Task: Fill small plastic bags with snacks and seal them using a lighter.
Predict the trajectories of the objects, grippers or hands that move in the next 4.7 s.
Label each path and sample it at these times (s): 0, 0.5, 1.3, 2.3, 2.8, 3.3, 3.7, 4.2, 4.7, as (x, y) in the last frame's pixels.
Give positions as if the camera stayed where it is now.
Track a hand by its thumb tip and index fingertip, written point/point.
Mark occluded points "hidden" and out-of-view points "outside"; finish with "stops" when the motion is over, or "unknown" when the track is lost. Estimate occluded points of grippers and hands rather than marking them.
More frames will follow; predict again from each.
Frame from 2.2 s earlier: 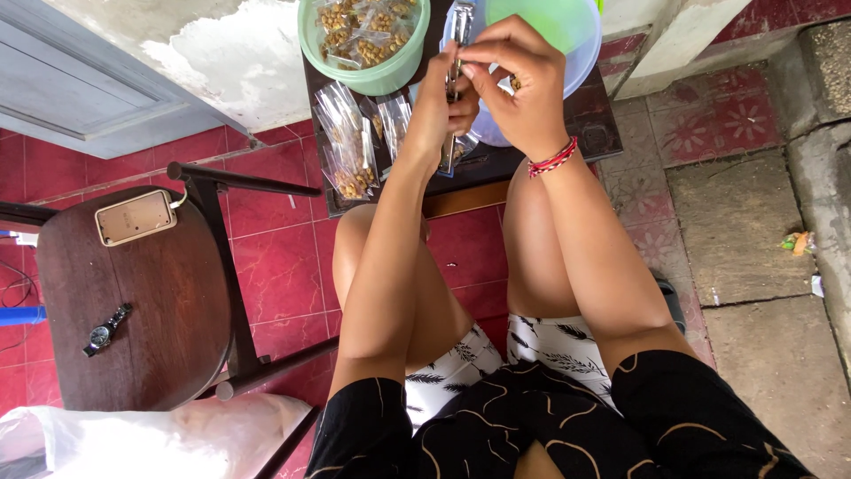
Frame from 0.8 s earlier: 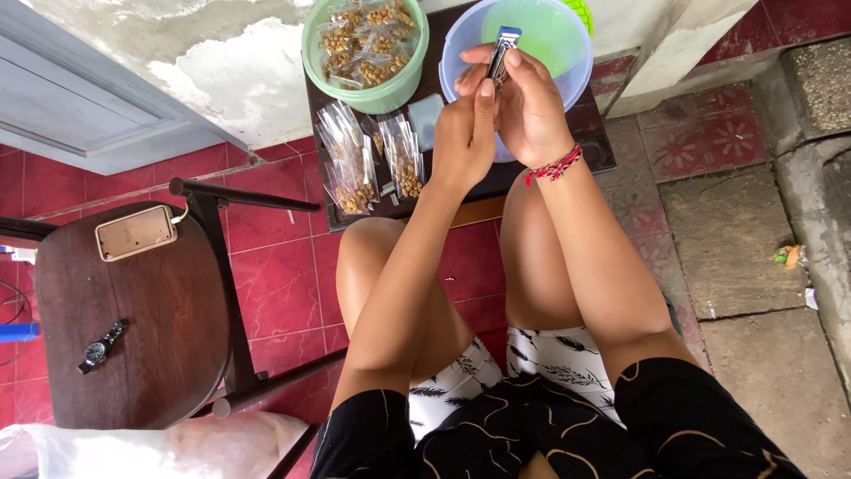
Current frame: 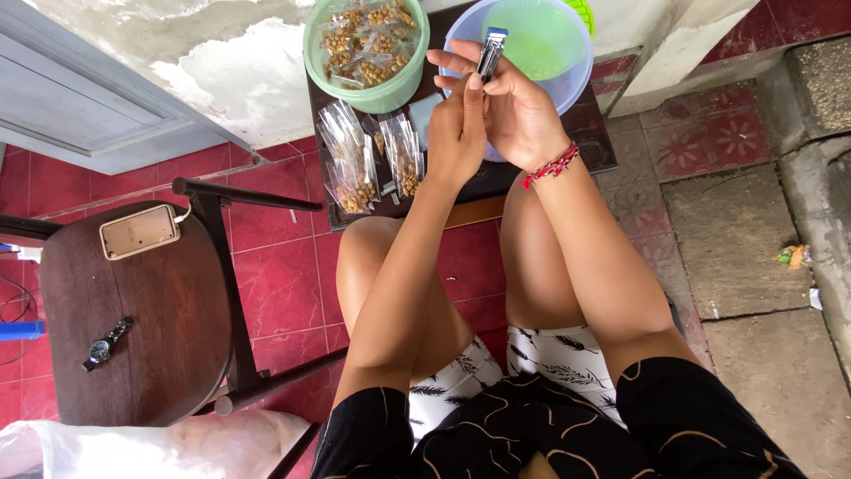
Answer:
metal stapler with blue tips: (488, 64) (483, 73) (477, 85) (474, 74) (445, 100) (343, 149) stops
left hand: (472, 81)/(487, 109) (481, 93)/(463, 116) (477, 88)/(468, 117) (487, 96)/(486, 64) (449, 101)/(465, 112) (336, 109)/(337, 96) (321, 112)/(333, 112) (327, 113)/(333, 124) (331, 113)/(334, 110)
right hand: (485, 89)/(452, 47) (477, 98)/(449, 53) (480, 117)/(442, 60) (472, 69)/(444, 65) (436, 105)/(416, 77) (388, 185)/(394, 182) (390, 215)/(380, 199) (386, 211)/(394, 204) (391, 200)/(395, 208)

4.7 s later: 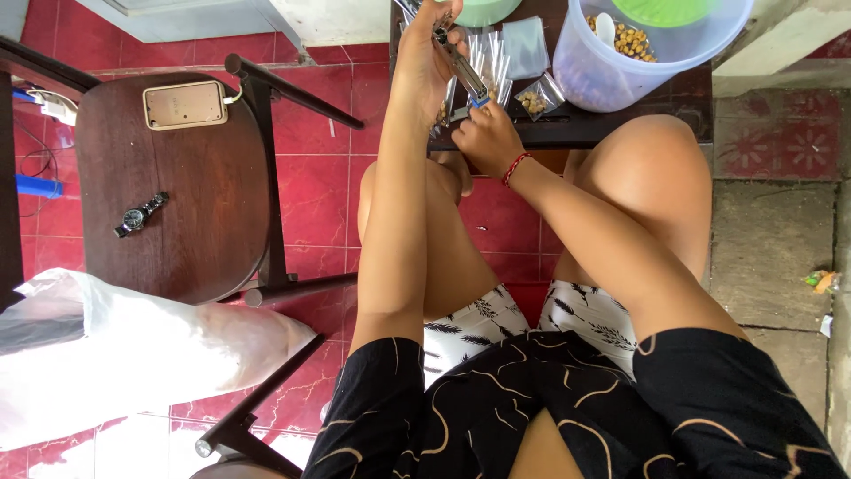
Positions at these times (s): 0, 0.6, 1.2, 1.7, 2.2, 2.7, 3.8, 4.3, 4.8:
metal stapler with blue tips: (452, 56) (539, 21) outside (608, 0) (610, 4) (605, 46) (600, 65) (595, 53) outside
left hand: (451, 6)/(453, 4) (564, 46)/(561, 3) (636, 25)/outside (624, 35)/outside (626, 33)/outside outside outside/(600, 23) outside/(601, 12) outside
right hand: (467, 130)/(469, 140) outside outside outside outside outside (590, 8)/(596, 5) outside/(590, 5) outside

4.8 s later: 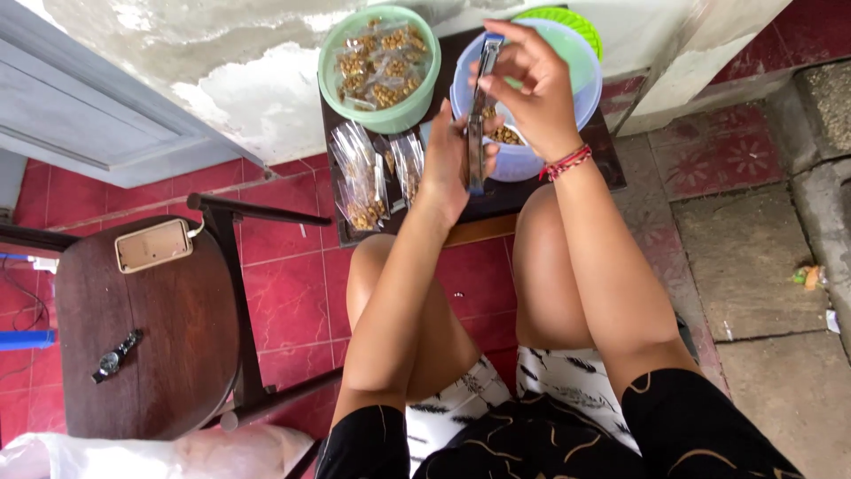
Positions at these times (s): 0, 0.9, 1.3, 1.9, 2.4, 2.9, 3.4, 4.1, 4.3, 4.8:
metal stapler with blue tips: (479, 113) (488, 76) (497, 78) (520, 71) (572, 50) (510, 88) (511, 89) (531, 89) (540, 88) (545, 87)
small clear bag of nuts: (467, 177) (467, 177) (475, 168) (478, 170) (441, 180) (434, 117) (454, 141) (471, 140) (477, 144) (486, 145)
left hand: (446, 101)/(484, 108) (439, 129)/(435, 142) (486, 204)/(459, 166) (475, 197)/(459, 167) (453, 183)/(407, 139) (445, 134)/(405, 97) (449, 110)/(442, 93) (454, 107)/(457, 93) (461, 111)/(461, 98) (458, 124)/(463, 105)
right hand: (475, 76)/(485, 27) (504, 61)/(514, 78) (523, 51)/(504, 47) (526, 44)/(533, 14) (533, 34)/(571, 3) (453, 87)/(471, 80) (460, 99)/(472, 84) (478, 97)/(484, 100) (484, 92)/(493, 101) (485, 96)/(481, 97)

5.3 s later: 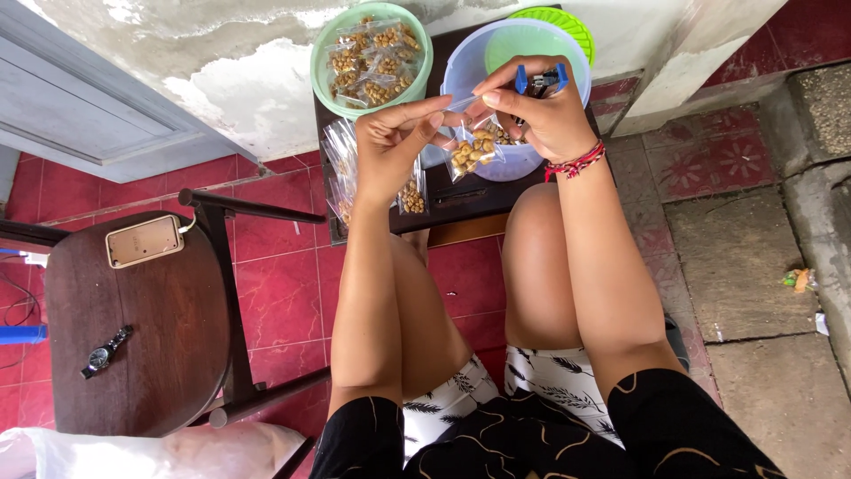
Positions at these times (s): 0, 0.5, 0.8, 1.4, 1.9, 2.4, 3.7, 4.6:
small clear bag of nuts: (469, 141) (468, 141) (467, 141) (466, 140) (472, 137) (477, 131) (470, 123) (468, 110)
left hand: (440, 118)/(448, 98) (436, 115)/(447, 108) (435, 116)/(446, 108) (435, 113)/(444, 108) (440, 110)/(451, 104) (443, 105)/(454, 98) (436, 96)/(451, 94) (455, 85)/(455, 77)
right hand: (481, 92)/(477, 97) (484, 91)/(479, 98) (483, 92)/(479, 97) (481, 93)/(477, 98) (487, 89)/(483, 94) (490, 85)/(485, 89) (501, 75)/(487, 86) (480, 68)/(480, 73)

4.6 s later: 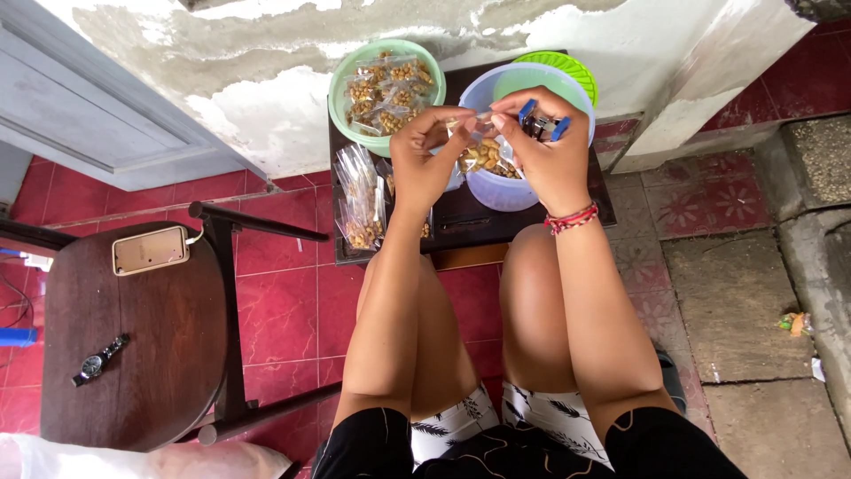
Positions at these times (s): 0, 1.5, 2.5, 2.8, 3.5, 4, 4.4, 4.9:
metal stapler with blue tips: (541, 125) (547, 124) (552, 127) (556, 126) (565, 122) (567, 122) (568, 121) (574, 120)
small clear bag of nuts: (483, 146) (490, 147) (498, 150) (494, 149) (501, 150) (497, 153) (499, 155) (506, 154)
left hand: (472, 123)/(472, 115) (477, 130)/(477, 120) (492, 132)/(487, 114) (484, 129)/(486, 117) (490, 130)/(492, 120) (480, 134)/(485, 125) (476, 136)/(484, 125) (478, 135)/(488, 118)
right hand: (496, 110)/(496, 113) (501, 113)/(504, 118) (509, 115)/(513, 119) (510, 115)/(513, 120) (514, 117)/(516, 120) (512, 118)/(517, 123) (511, 119)/(516, 120) (519, 117)/(522, 119)

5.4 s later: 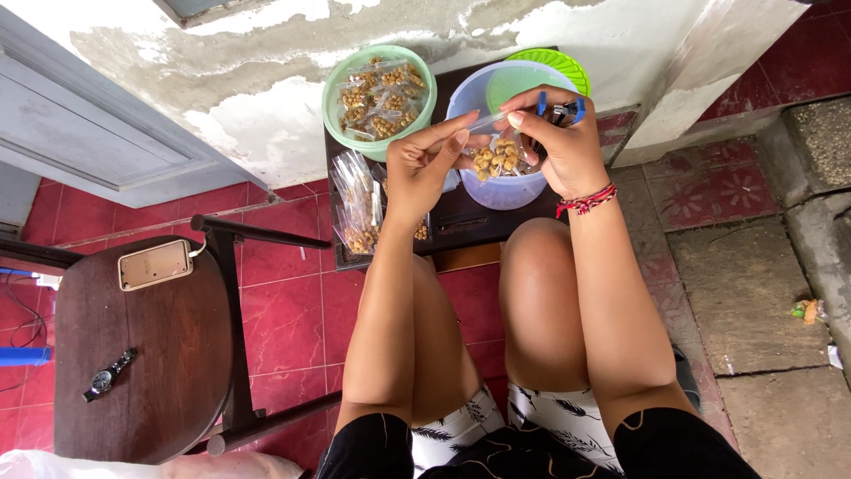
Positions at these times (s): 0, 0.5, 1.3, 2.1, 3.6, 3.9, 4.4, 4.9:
metal stapler with blue tips: (558, 114) (559, 117) (555, 120) (542, 119) (488, 190) (488, 215) (469, 165) (550, 90)
small clear bag of nuts: (497, 150) (498, 152) (489, 158) (481, 143) (443, 129) stops
left hand: (464, 136)/(474, 115) (465, 140)/(475, 117) (457, 143)/(469, 135) (467, 127)/(461, 122) (409, 116)/(414, 119) (407, 115)/(410, 119) (404, 115)/(409, 119) (412, 116)/(416, 119)
right hand: (509, 112)/(503, 113) (509, 115)/(504, 120) (508, 123)/(502, 129) (489, 113)/(494, 113) (469, 207)/(465, 188) (483, 246)/(477, 222) (480, 171)/(480, 156) (580, 71)/(548, 79)

